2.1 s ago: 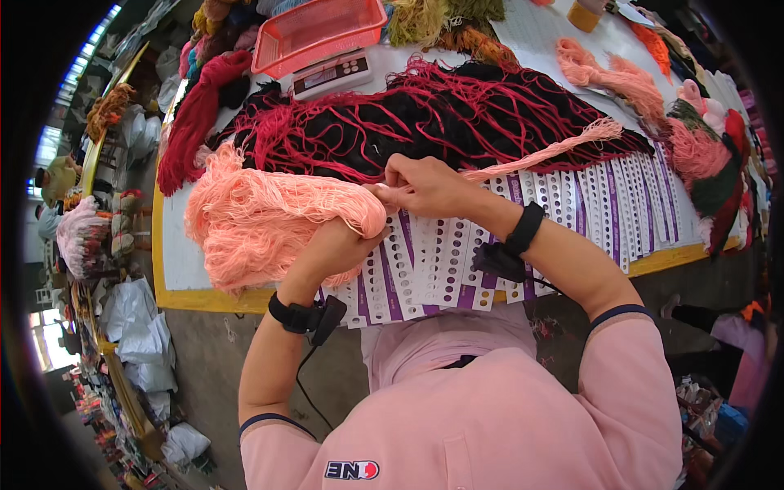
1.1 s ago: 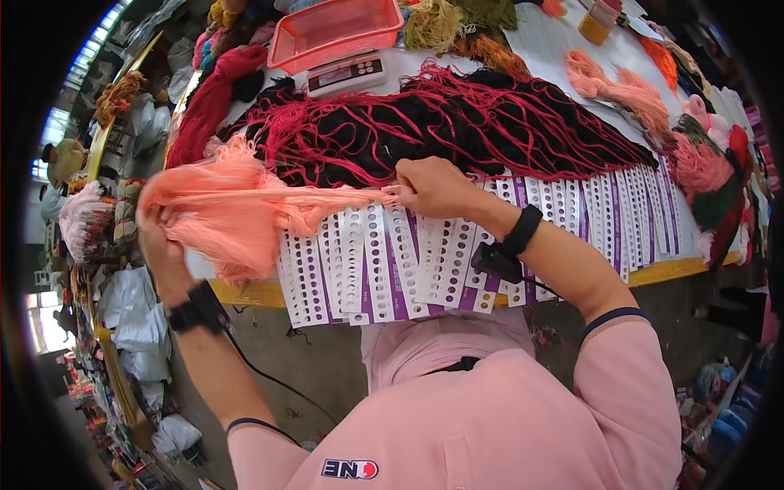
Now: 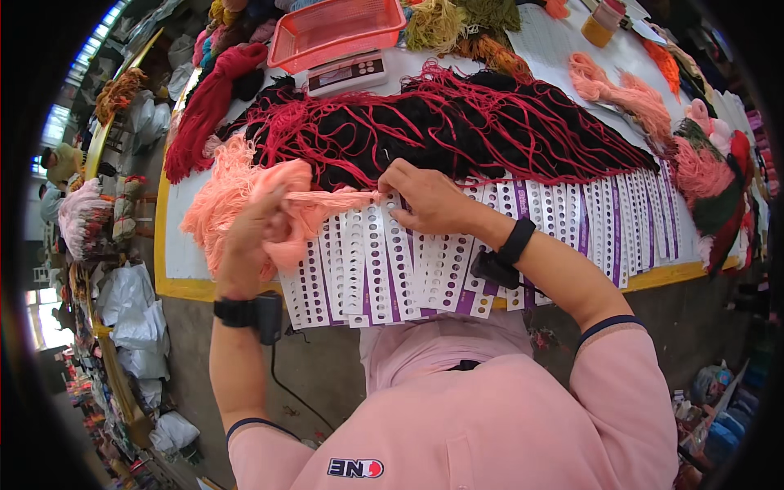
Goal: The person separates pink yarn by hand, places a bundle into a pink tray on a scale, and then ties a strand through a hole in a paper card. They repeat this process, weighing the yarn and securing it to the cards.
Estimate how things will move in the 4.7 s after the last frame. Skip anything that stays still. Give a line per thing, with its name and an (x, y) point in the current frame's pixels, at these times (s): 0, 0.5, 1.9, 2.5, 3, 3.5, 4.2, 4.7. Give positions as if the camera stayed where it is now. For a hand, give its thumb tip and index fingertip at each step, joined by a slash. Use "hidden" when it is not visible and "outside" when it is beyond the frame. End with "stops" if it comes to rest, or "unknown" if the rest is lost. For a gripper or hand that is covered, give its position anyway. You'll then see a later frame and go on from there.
large pink yarn skein: (239, 208) (234, 224) (221, 232) (240, 217) (226, 204) stops
small pink yarn bundle: (337, 200) (356, 205) hidden hidden hidden hidden hidden hidden
small pink yarn bundle: hidden hidden (337, 168) (463, 124) hidden hidden (350, 22) (352, 19)
white and purple punched paper card: (379, 263) (404, 255) stops
left hand: (274, 182)/(282, 185) (307, 156)/(341, 142) (160, 224)/(165, 223) (164, 198)/(160, 213) (289, 156)/(294, 174) stops
right hand: (394, 214)/(385, 192) (371, 188)/(369, 182) (433, 137)/(445, 150) outside unknown

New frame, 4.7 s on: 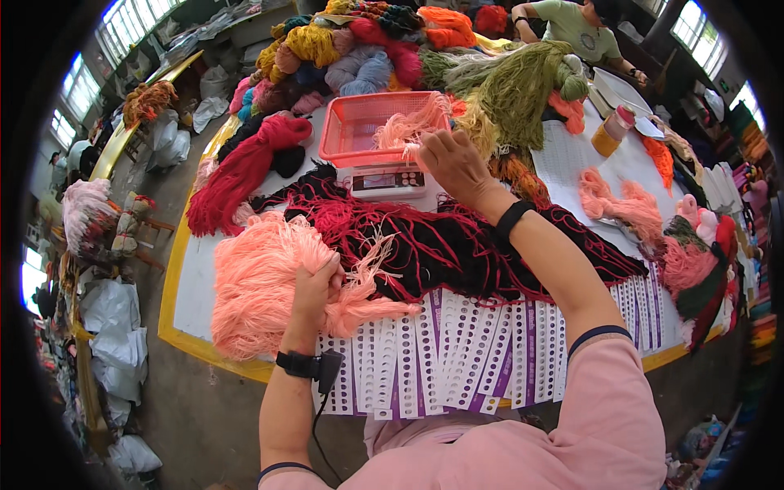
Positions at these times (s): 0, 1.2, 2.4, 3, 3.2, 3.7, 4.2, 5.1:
large pink yarn skein: (261, 282) (303, 301) (305, 306) (323, 314) (321, 314) (317, 305) (293, 307) (309, 297)
small pink yarn bundle: (410, 127) (571, 316) (563, 318) (555, 325) (553, 323) (408, 301) (400, 308) (393, 301)
left hand: (336, 256)/(338, 271) (434, 294)/(430, 296) (410, 311)/(410, 313) (437, 328)/(445, 310) (433, 342)/(450, 322) (297, 277)/(303, 263) (381, 297)/(388, 291) (306, 262)/(321, 263)
right hand: (433, 163)/(424, 155) (456, 299)/(458, 310) (442, 313)/(449, 305) (448, 300)/(451, 293) (446, 300)/(450, 294) (448, 311)/(457, 303) (431, 313)/(433, 302) (441, 316)/(442, 294)

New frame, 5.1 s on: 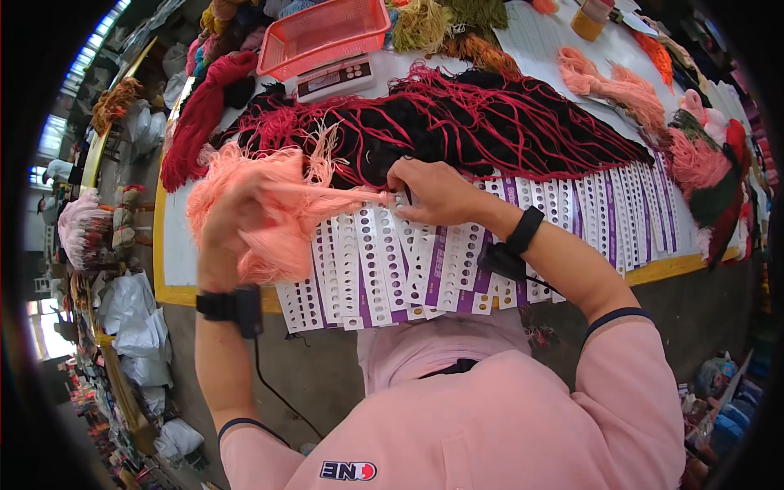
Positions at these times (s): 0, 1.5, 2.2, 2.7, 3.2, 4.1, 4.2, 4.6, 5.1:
large pink yarn skein: (257, 214) (232, 228) (226, 225) (243, 219) (236, 231) (209, 215) stops
small pink yarn bundle: hidden (339, 182) (332, 170) (335, 173) (476, 128) (382, 65) (370, 58) (313, 32) (317, 30)
left hand: (248, 179)/(264, 177) (324, 189)/(329, 160) (310, 186)/(317, 151) (244, 206)/(248, 200) (120, 285)/(125, 290) (249, 171)/(251, 157) stops
right hand: (402, 207)/(399, 182) (349, 193)/(353, 191) (356, 169)/(348, 169) (374, 163)/(380, 175) (639, 79)/(643, 95) unknown

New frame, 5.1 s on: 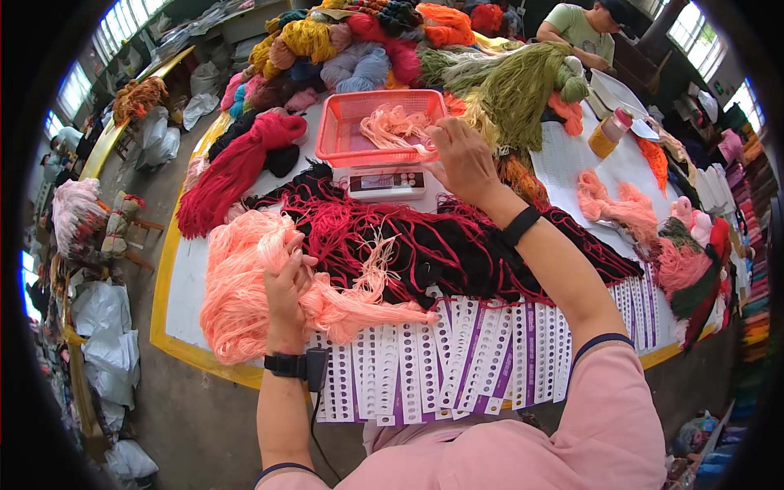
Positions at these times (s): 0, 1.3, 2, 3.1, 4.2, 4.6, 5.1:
large pink yarn skein: (249, 282) (245, 282) (305, 326) (306, 329) (301, 330) (286, 295) (313, 307)
small pink yarn bundle: (396, 129) (393, 127) (456, 254) (459, 263) (460, 312) (560, 218) (586, 290)
white and purple punched paper card: (429, 361) (429, 361) (429, 361) (429, 361) (429, 361) (429, 361) (452, 357)
left hand: (297, 255)/(301, 237) (295, 251)/(301, 238) (445, 305)/(447, 298) (431, 309)/(433, 309) (352, 289)/(387, 253) (245, 243)/(252, 228) (440, 300)/(440, 303)
right hand: (431, 164)/(431, 133) (429, 141)/(428, 136) (480, 287)/(449, 291) (458, 304)/(447, 308) (432, 237)/(436, 251) (684, 202)/(682, 205) (487, 304)/(489, 316)

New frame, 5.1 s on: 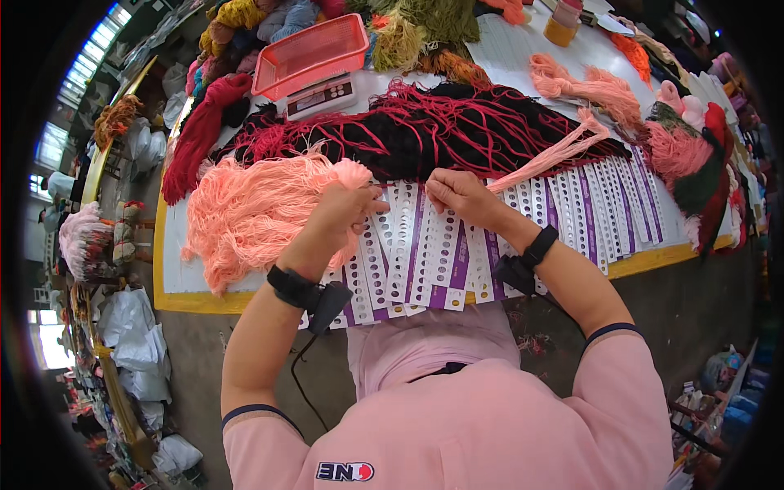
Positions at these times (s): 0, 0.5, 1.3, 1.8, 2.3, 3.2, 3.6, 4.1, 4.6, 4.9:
large pink yarn skein: (255, 214) (260, 214) (257, 213) (258, 212) (261, 209) (254, 214) (247, 213) (222, 212) (251, 219) (236, 216)
small pink yarn bundle: (545, 157) (539, 156) (529, 158) (524, 159) (522, 160) (484, 177) (351, 200) (343, 204) (377, 201) (351, 206)
left hand: (377, 188)/(382, 193) (387, 208)/(382, 212) (371, 200)/(371, 200) (377, 198)/(377, 204) (369, 190)/(379, 192) (343, 204)/(350, 184) (254, 190)/(257, 187) (242, 174)/(250, 166) (377, 208)/(379, 204) (320, 200)/(324, 195)
right hand: (429, 185)/(436, 200) (406, 194)/(414, 197) (404, 201)/(410, 196) (399, 205)/(407, 197) (401, 206)/(408, 195) (408, 198)/(414, 194) (409, 197)/(413, 193) (397, 206)/(398, 195) (394, 200)/(396, 192) (390, 207)/(394, 194)

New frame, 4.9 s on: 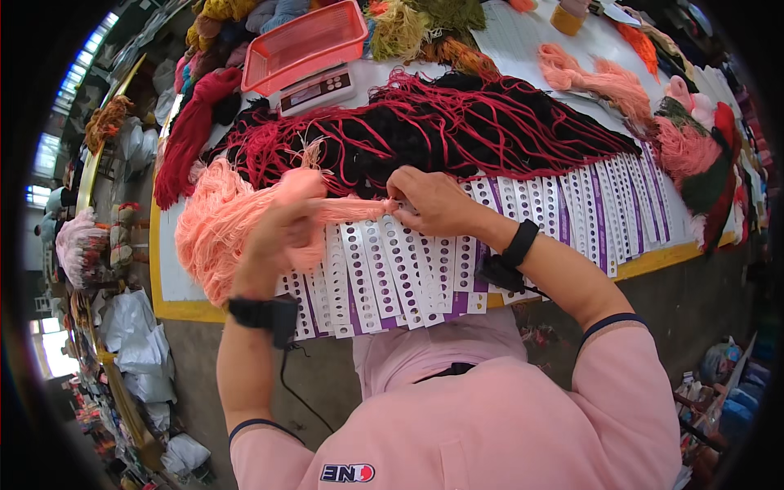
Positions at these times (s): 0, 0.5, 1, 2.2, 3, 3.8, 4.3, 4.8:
large pink yarn skein: (233, 227) (259, 236) (248, 210) (234, 231) (234, 232) (246, 217) (209, 219) (222, 216)
small pink yarn bundle: (355, 209) (340, 214) hidden hidden hidden hidden hidden hidden
small pink yarn bundle: hidden hidden hidden hidden (349, 186) (464, 112) (373, 9) outside
left hand: (323, 205)/(326, 199) (208, 148)/(233, 125) (328, 165)/(358, 145) (342, 212)/(339, 171) (324, 204)/(331, 174) (112, 288)/(117, 291) (249, 168)/(250, 178) (282, 168)/(282, 178)
right hand: (397, 208)/(401, 194) (382, 207)/(381, 200) (350, 199)/(348, 198) (351, 207)/(358, 205) (365, 191)/(367, 190) (591, 70)/(600, 77) unknown

